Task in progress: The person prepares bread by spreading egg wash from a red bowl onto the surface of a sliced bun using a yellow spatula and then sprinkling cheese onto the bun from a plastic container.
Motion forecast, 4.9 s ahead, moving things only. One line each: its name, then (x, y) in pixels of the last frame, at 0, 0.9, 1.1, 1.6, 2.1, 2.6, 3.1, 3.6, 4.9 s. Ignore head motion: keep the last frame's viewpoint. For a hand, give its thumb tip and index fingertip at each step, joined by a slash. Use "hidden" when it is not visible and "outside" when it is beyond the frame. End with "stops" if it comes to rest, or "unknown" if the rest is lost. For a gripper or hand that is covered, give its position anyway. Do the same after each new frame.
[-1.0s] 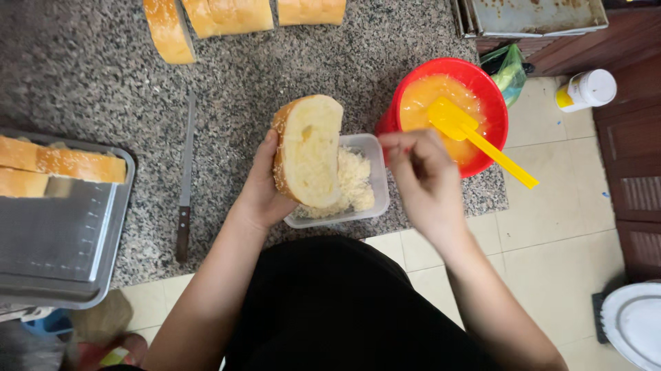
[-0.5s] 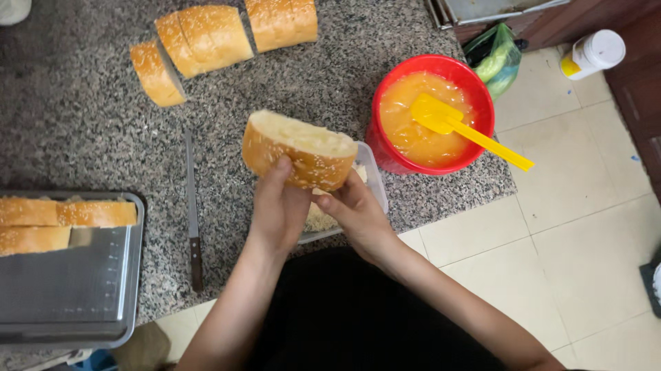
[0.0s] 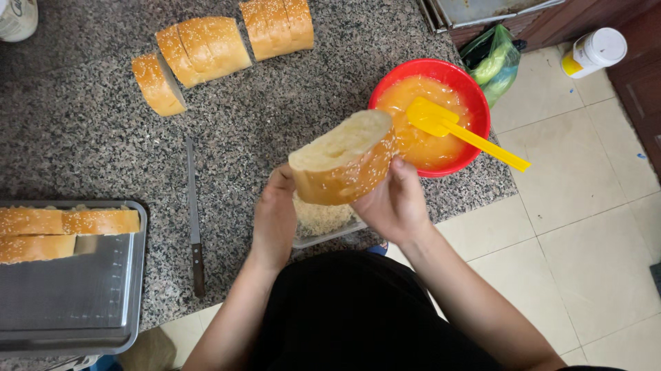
sesame bread slice: (342, 158) (292, 187) (264, 185) (257, 194) (266, 191) (297, 185) (297, 191) stops
left hand: (282, 179)/(302, 167) (254, 176)/(290, 162) (220, 176)/(268, 158) (217, 186)/(263, 162) (222, 180)/(271, 161) (253, 167)/(305, 156) (254, 168)/(307, 158) (254, 168)/(305, 157) (247, 170)/(301, 157)
right hand: (398, 157)/(356, 133) (347, 179)/(345, 167) (341, 197)/(340, 189) (337, 195)/(340, 194) (334, 193)/(339, 189) (285, 201)/(287, 195) (291, 152)/(295, 143) (299, 162)/(294, 153) (279, 206)/(276, 195)

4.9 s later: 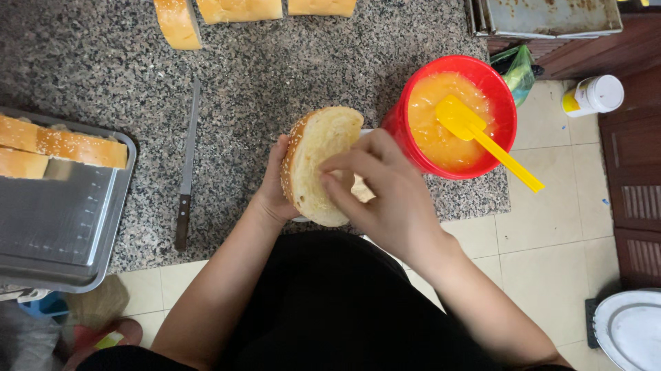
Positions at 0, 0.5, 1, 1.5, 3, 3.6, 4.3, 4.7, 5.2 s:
sesame bread slice: (321, 165) (302, 157) (262, 153) (268, 154) (288, 144) (293, 150) (301, 157) (297, 154) (168, 169)
left hand: (278, 132)/(334, 132) (252, 124)/(319, 119) (206, 129)/(284, 119) (219, 130)/(291, 118) (240, 122)/(301, 112) (248, 127)/(306, 119) (255, 127)/(311, 121) (252, 126)/(308, 121) (112, 176)/(159, 142)
right hand: (327, 182)/(329, 169) (397, 141)/(391, 144) (331, 184)/(339, 174) (334, 192)/(339, 183) (316, 209)/(291, 191) (311, 210)/(278, 193) (351, 170)/(329, 158) (353, 167)/(339, 152) (285, 196)/(275, 187)

